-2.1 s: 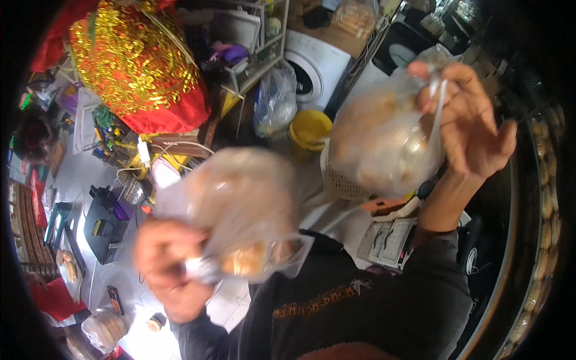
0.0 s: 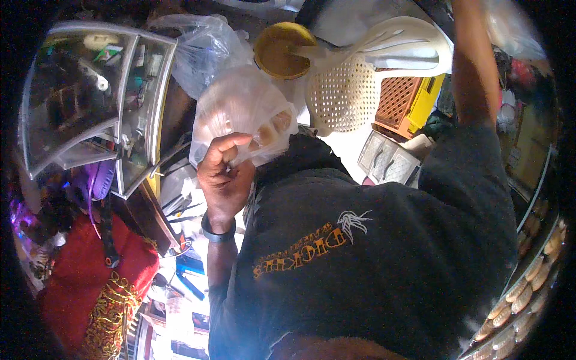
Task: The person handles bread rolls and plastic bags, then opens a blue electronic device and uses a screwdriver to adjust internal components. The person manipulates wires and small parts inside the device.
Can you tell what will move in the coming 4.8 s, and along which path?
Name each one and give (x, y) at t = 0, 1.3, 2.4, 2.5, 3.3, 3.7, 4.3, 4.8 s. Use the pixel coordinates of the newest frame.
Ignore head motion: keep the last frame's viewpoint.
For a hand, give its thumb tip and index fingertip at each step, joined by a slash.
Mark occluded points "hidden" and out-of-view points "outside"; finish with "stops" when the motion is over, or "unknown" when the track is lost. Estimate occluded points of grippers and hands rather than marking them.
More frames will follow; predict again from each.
clear plastic bag of bread rolls: (245, 115) (252, 133) (257, 144) (256, 142) (250, 140) (246, 137) (297, 42) (395, 46)
cream plastic chair with backrest: (360, 76) (359, 161) (349, 190) (347, 188) (363, 173) (387, 145) (403, 91) (403, 91)
left hand: (245, 161)/(246, 135) (250, 170)/(252, 156) (249, 169)/(253, 155) (248, 169)/(252, 155) (251, 175)/(255, 161) (254, 175)/(262, 159) (316, 67)/(332, 41) (455, 2)/outside
right hand: outside (407, 216)/(395, 201) (334, 264)/(337, 251) (328, 264)/(332, 252) (384, 221)/(378, 203) (428, 125)/(434, 121) (360, 79)/(370, 57) outside

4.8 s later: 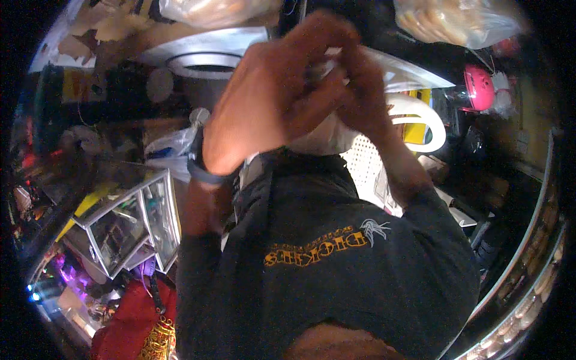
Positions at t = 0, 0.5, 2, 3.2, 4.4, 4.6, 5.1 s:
clear plastic bag of bread rolls: (324, 130) (379, 10) outside stops
left hand: (338, 82)/(341, 44) (314, 55)/(283, 21) (293, 100)/(278, 82) (226, 151)/(219, 146) unknown

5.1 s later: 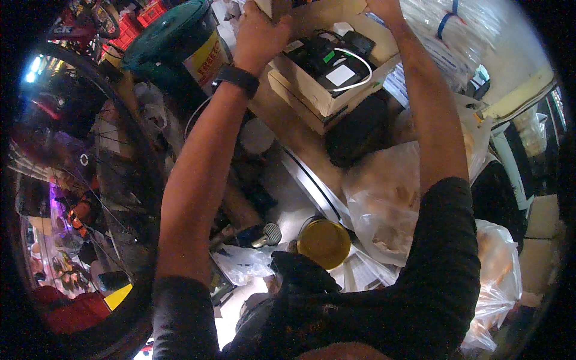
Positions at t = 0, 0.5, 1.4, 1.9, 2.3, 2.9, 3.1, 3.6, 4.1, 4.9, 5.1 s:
cardboard box with fragile sticker: (328, 58) (330, 54) (349, 60) (347, 69) (349, 66) (341, 68) (337, 68) (345, 71) (339, 72) (342, 74) (350, 76)
left hand: (289, 18)/outside (286, 10)/outside (330, 85)/(328, 35) (338, 93)/(340, 62) (314, 70)/(316, 55) (329, 119)/(317, 95) (331, 117)/(316, 96) (327, 112)/(314, 92) (322, 110)/(320, 81) (337, 100)/(320, 54) (336, 82)/(330, 37)
right hand: outside outside (406, 42)/(408, 34) (423, 48)/(439, 39) (423, 45)/(424, 32) (414, 66)/(417, 48) (415, 64)/(417, 44) (416, 76)/(411, 53) (414, 68)/(413, 45) (416, 47)/(407, 49) (418, 36)/(412, 39)

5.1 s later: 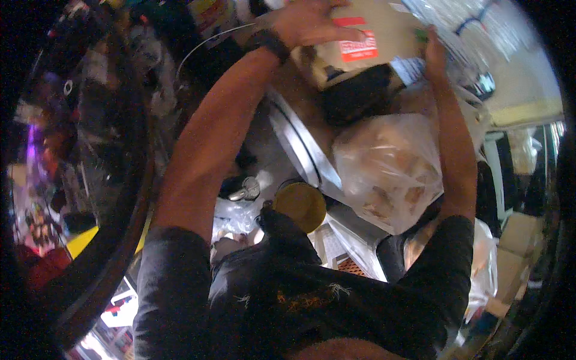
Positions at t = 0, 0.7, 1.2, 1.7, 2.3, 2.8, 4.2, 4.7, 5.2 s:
cardboard box with fragile sticker: (360, 40) (360, 32) (350, 28) (320, 38) (148, 321) hidden hidden hidden hidden
small plastic-wrapped bread roll: hidden hidden hidden hidden hidden (114, 305) (114, 305) (113, 300) (124, 333)
left hand: (345, 42)/(349, 1) (353, 61)/(357, 7) (347, 60)/(350, 8) (366, 75)/(344, 30) (263, 275)/(268, 259) (200, 285)/(201, 276) (130, 316)/(124, 316) (116, 302)/(110, 298) (122, 333)/(119, 324)
right hand: (431, 25)/(424, 27) (434, 23)/(428, 30) (416, 27)/(423, 30) (413, 33)/(419, 13) (221, 331)/(195, 306) (195, 304)/(182, 295) (165, 336)/(162, 328) (148, 337)/(145, 329) (118, 328)/(119, 318)

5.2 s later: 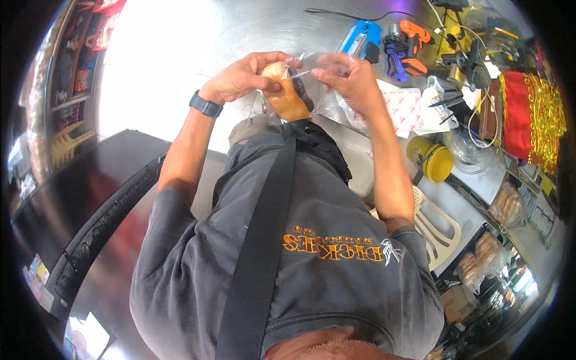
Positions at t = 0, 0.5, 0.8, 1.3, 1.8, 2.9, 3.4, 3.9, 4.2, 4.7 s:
small plastic-wrapped bread roll: (286, 90) (339, 61) (350, 54) (347, 47) (346, 47) (345, 48) (306, 27) (279, 1) outside outside
blue heat sealer: (360, 41) (360, 41) (360, 41) (360, 50) (360, 54) (362, 52) (359, 37) (361, 54) (367, 61) (364, 11)
left hand: (278, 85)/(299, 65) (346, 57)/(345, 54) (353, 48)/(356, 48) (354, 49)/(356, 47) (353, 50)/(351, 48) (351, 46)/(350, 48) (309, 25)/(327, 26) (285, 6)/outside (277, 23)/(265, 2) (311, 10)/outside
right hand: (312, 73)/(325, 62) (375, 71)/(374, 81) (387, 63)/(388, 71) (367, 46)/(384, 42) (366, 49)/(382, 45) (388, 38)/(402, 39) (308, 49)/(339, 35) (335, 67)/(367, 66) (341, 66)/(369, 70) (391, 45)/(363, 15)

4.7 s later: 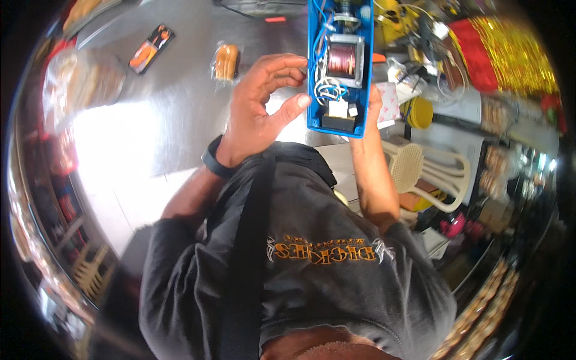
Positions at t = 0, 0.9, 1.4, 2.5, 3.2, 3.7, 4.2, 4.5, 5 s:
blue heat sealer: (339, 65) (328, 42) (332, 51) (337, 34) (333, 31) (334, 31) (335, 27) (334, 27) (341, 32)
white wire connector: (338, 109) (369, 113) (373, 115) (353, 55) (337, 62) (344, 61) (295, 47) (269, 36) (272, 39)
left hand: (306, 98)/(300, 59) (340, 106)/(379, 106) (346, 107)/(382, 101) (331, 62)/(349, 48) (314, 61)/(333, 51) (318, 63)/(337, 52) (289, 55)/(290, 39) (258, 42)/(276, 34) (259, 43)/(292, 37)
right hand: (374, 90)/(331, 59) (389, 60)/(343, 38) (391, 71)/(344, 47) (382, 48)/(339, 36) (383, 53)/(334, 36) (388, 53)/(340, 34) (376, 59)/(333, 39) (371, 50)/(336, 36) (381, 50)/(338, 34)

